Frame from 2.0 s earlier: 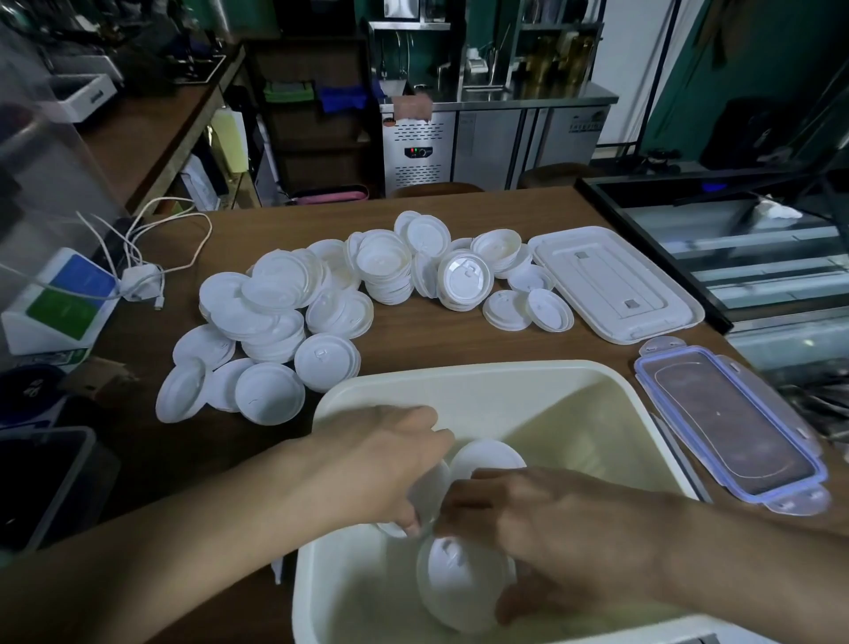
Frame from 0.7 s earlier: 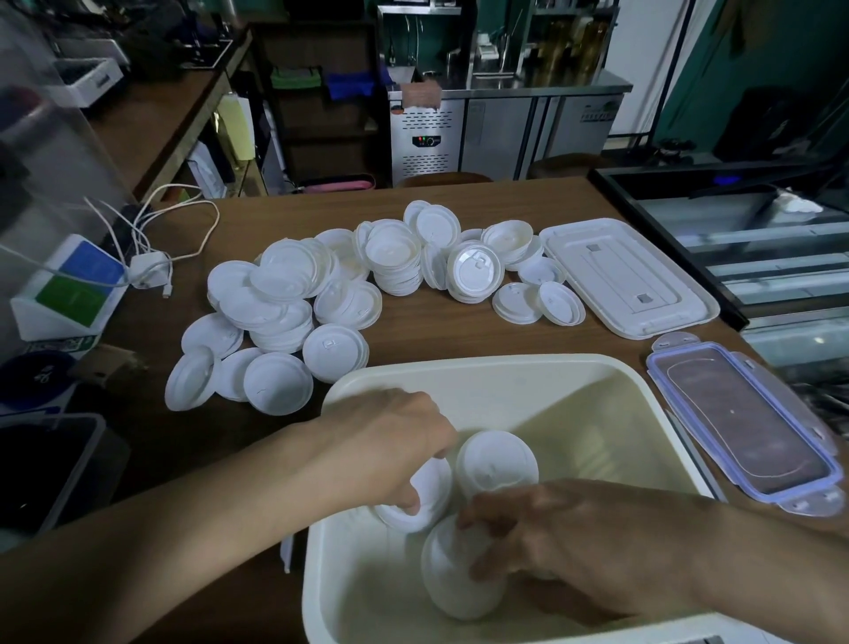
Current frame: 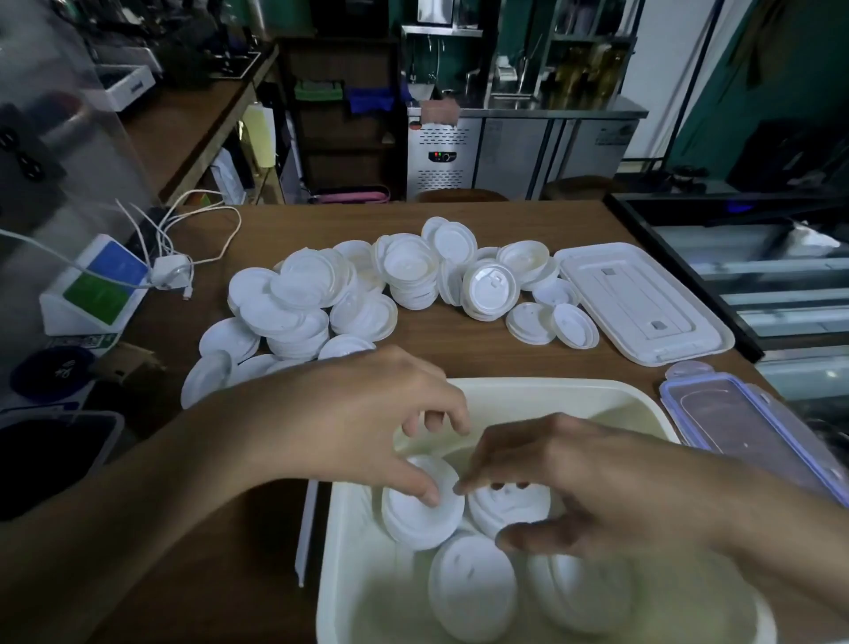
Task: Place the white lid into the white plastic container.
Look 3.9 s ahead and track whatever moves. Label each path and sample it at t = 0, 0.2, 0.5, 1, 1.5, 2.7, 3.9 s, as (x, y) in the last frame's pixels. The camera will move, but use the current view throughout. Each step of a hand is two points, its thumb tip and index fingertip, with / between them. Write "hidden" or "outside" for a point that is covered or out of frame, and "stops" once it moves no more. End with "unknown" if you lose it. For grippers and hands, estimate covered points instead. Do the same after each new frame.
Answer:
white cup lid: (346, 351) (346, 351) (346, 351) (352, 363) (345, 360) (410, 336) (436, 491)
white cup lid: (361, 316) (361, 316) (361, 316) (361, 316) (354, 310) (502, 361) (471, 587)
left hand: (444, 499)/(468, 433) (386, 397)/(395, 352) (335, 374)/(337, 329) (353, 384)/(359, 338) (337, 384)/(343, 348) (402, 394)/(445, 277) (419, 527)/(470, 451)
right hand: (498, 536)/(453, 484) (462, 436)/(441, 401) (413, 349)/(399, 326) (387, 331)/(367, 285) (350, 332)/(345, 283) (511, 407)/(491, 320) (499, 606)/(447, 531)

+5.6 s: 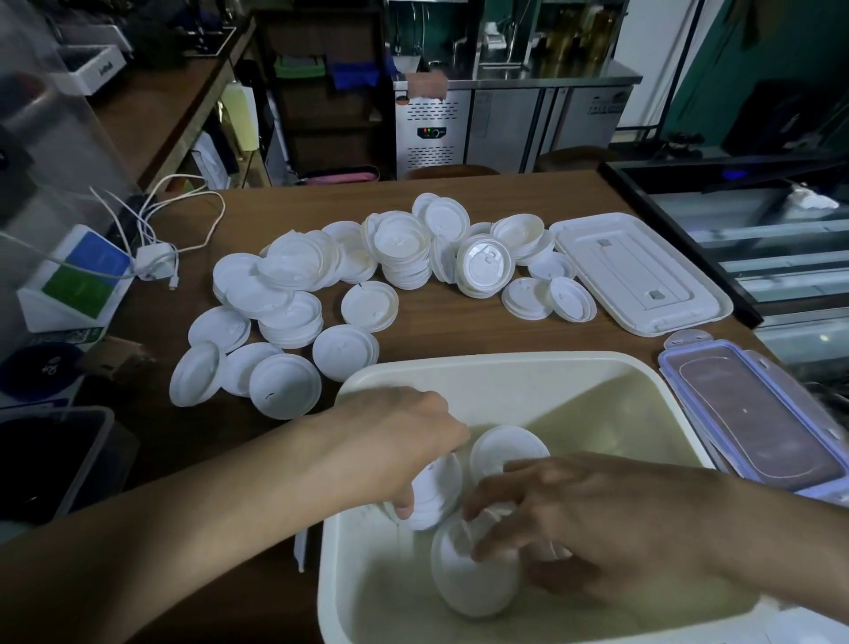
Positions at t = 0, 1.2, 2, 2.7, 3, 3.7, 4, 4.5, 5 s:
white cup lid: (345, 352) (356, 355) (349, 344) (398, 307) (444, 379) (429, 481) stops
white cup lid: (370, 305) (366, 300) (377, 294) (467, 281) (528, 363) (494, 547) (477, 564) (464, 563) (466, 561)
left hand: (401, 499)/(436, 450) (364, 377)/(355, 326) (356, 363)/(352, 331) (403, 360)/(423, 237) (454, 445)/(504, 301) (422, 510)/(429, 450) (419, 508)/(423, 448) (412, 492)/(430, 443) (415, 499)/(423, 452)
right hand: (492, 575)/(439, 561) (383, 315)/(368, 277) (382, 325)/(366, 269) (473, 338)/(455, 241) (533, 426)/(511, 317) (503, 612)/(463, 498) (500, 606)/(448, 513) (505, 575)/(456, 543) (512, 574)/(469, 583)

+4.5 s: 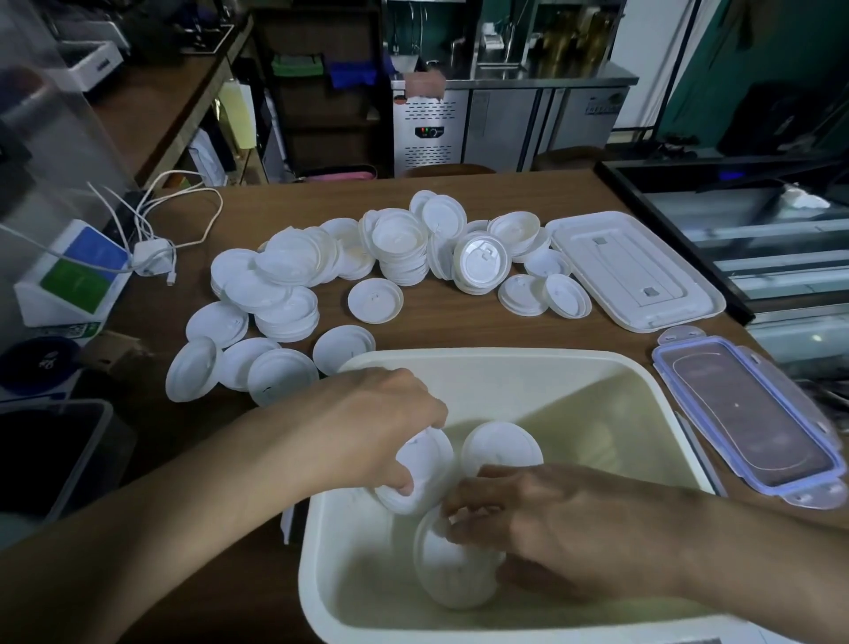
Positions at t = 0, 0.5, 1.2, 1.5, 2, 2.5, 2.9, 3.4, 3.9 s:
white cup lid: (419, 470) (420, 473) (415, 470) (408, 457) stops
white cup lid: (344, 349) (344, 349) (344, 349) (344, 349) (344, 349) (351, 349) (360, 349) (350, 278) (460, 404)
white cup lid: (375, 300) (375, 300) (375, 300) (375, 300) (375, 300) (368, 296) (379, 277) (426, 248) (567, 370)
left hand: (408, 483)/(426, 435) (412, 490)/(419, 444) (428, 473)/(410, 437) (433, 386)/(445, 348) (360, 364)/(360, 316) (355, 379)/(352, 337) (364, 379)/(355, 342) (362, 326)/(373, 248) (453, 468)/(517, 333)
right hand: (499, 563)/(452, 532) (506, 562)/(464, 571) (489, 493)/(448, 474) (486, 384)/(463, 354) (430, 309)/(412, 286) (396, 317)/(390, 312) (396, 289)/(397, 284) (446, 244)/(427, 222) (590, 355)/(566, 334)

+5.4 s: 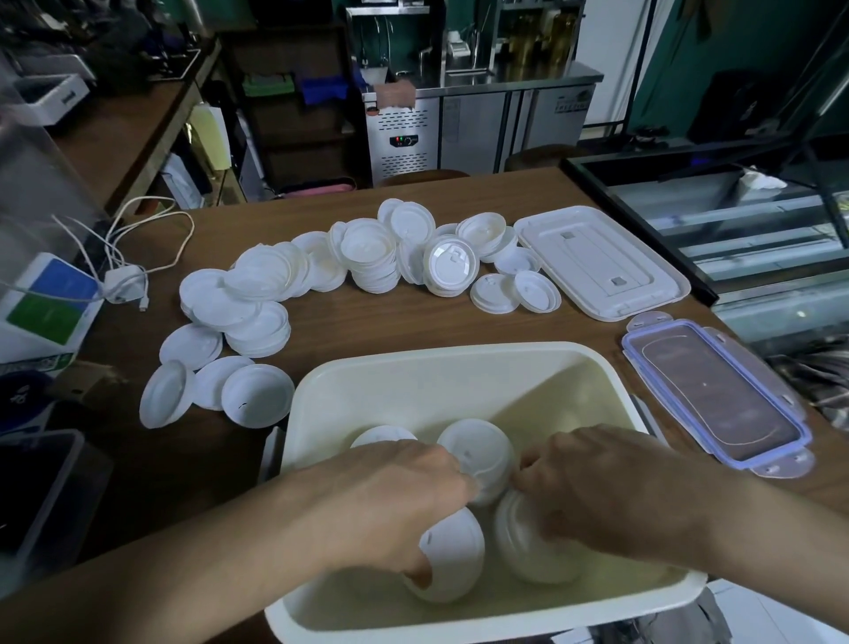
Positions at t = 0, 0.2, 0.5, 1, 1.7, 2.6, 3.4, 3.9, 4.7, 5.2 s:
white cup lid: (539, 534) (537, 532) (531, 518) (522, 511) (522, 511) (522, 511) (522, 511) (522, 511) hidden hidden
white cup lid: (166, 393) (166, 393) (166, 393) (166, 393) (163, 383) (114, 350) (384, 447) (432, 508) (460, 549) (454, 550)
white cup lid: (257, 394) (257, 394) (257, 394) (257, 394) (227, 387) (218, 347) (471, 389) (526, 435) (532, 520) (531, 522)
left hand: outside (426, 554)/(438, 494) (416, 540)/(422, 500) (440, 479)/(420, 446) (186, 421)/(181, 341) (159, 400)/(169, 317) (402, 526)/(413, 345) (435, 558)/(466, 424) (452, 573)/(438, 499) (438, 564)/(443, 504)
right hand: (534, 502)/(529, 488) (575, 535)/(568, 503) (536, 465)/(527, 473) (478, 450)/(468, 419) (236, 395)/(259, 343) (233, 400)/(217, 332) (491, 455)/(441, 342) (531, 494)/(451, 377) (556, 562)/(506, 481) (546, 560)/(493, 482)

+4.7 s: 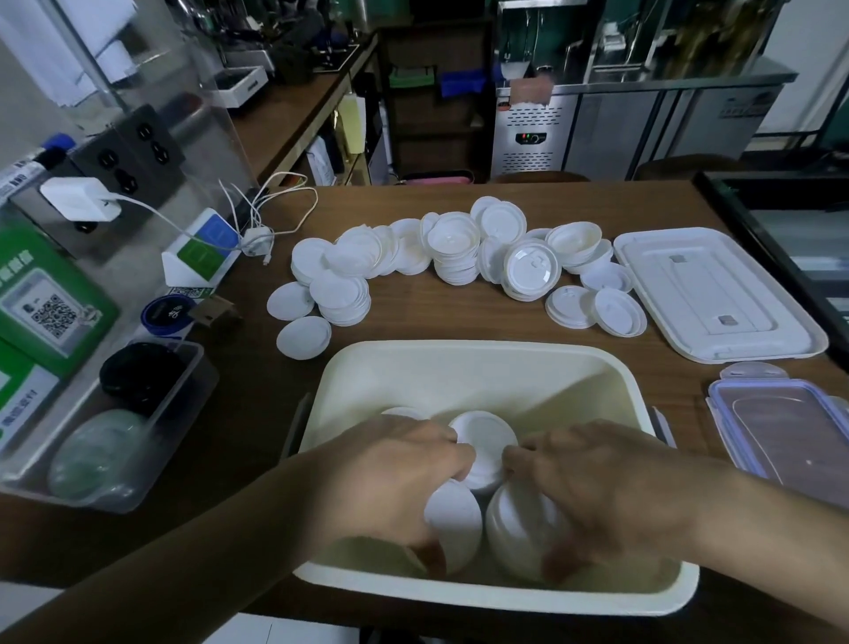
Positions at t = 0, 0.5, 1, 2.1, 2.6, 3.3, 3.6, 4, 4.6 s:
white cup lid: (448, 526) (446, 526) (447, 527) hidden hidden hidden (429, 523) (429, 523) hidden
white cup lid: (336, 289) (336, 289) (336, 289) (338, 296) (345, 299) (364, 261) (414, 334) (438, 475) (452, 525)
white cup lid: (354, 252) (354, 252) (354, 252) (350, 251) (355, 259) (406, 231) (471, 305) (524, 458) (531, 523)
left hand: (444, 550)/(450, 481) (436, 539)/(457, 489) (440, 544)/(453, 489) (341, 305)/(320, 269) (356, 305)/(333, 267) (370, 292)/(350, 195) (426, 383)/(416, 258) (446, 535)/(439, 444) (460, 568)/(459, 483)
right hand: (545, 577)/(520, 486) (537, 573)/(507, 484) (531, 569)/(498, 487) (368, 289)/(365, 261) (358, 275)/(349, 256) (410, 229)/(405, 220) (475, 298)/(468, 288) (515, 430)/(500, 415) (519, 479)/(501, 464)

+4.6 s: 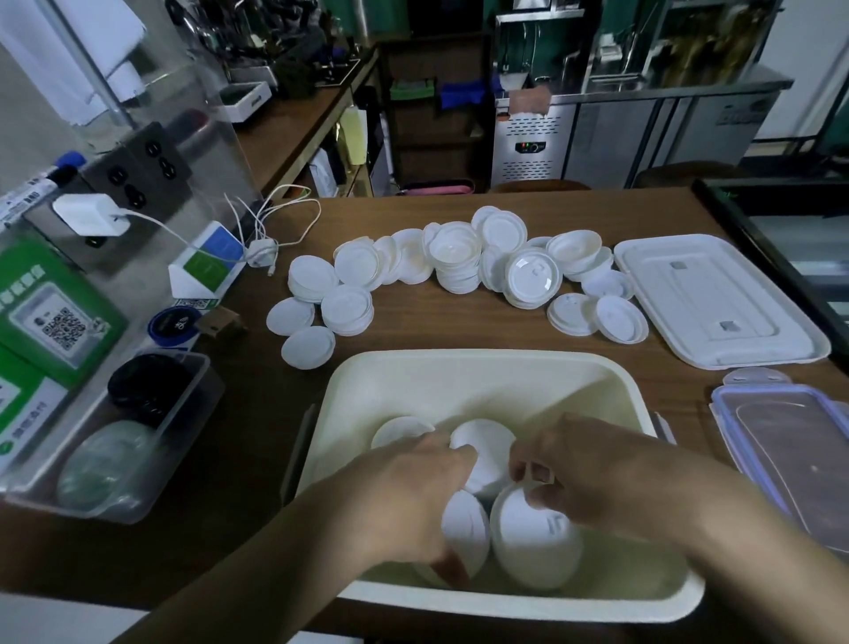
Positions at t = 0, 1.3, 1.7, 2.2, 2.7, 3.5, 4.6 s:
white cup lid: (308, 348) (308, 348) (308, 348) (308, 348) (315, 343) (290, 302) (447, 506)
white cup lid: (348, 308) (348, 308) (348, 308) (348, 308) (343, 306) (365, 259) (529, 485)
left hand: (466, 577)/(464, 491) (442, 545)/(460, 494) (437, 468)/(441, 420) (333, 317)/(328, 304) (337, 360)/(309, 316) (317, 336)/(318, 268) (421, 553)/(461, 489)
right hand: (524, 487)/(505, 472) (532, 562)/(492, 495) (476, 470)/(460, 425) (369, 313)/(369, 296) (348, 327)/(353, 274) (360, 294)/(361, 238) (527, 543)/(506, 448)

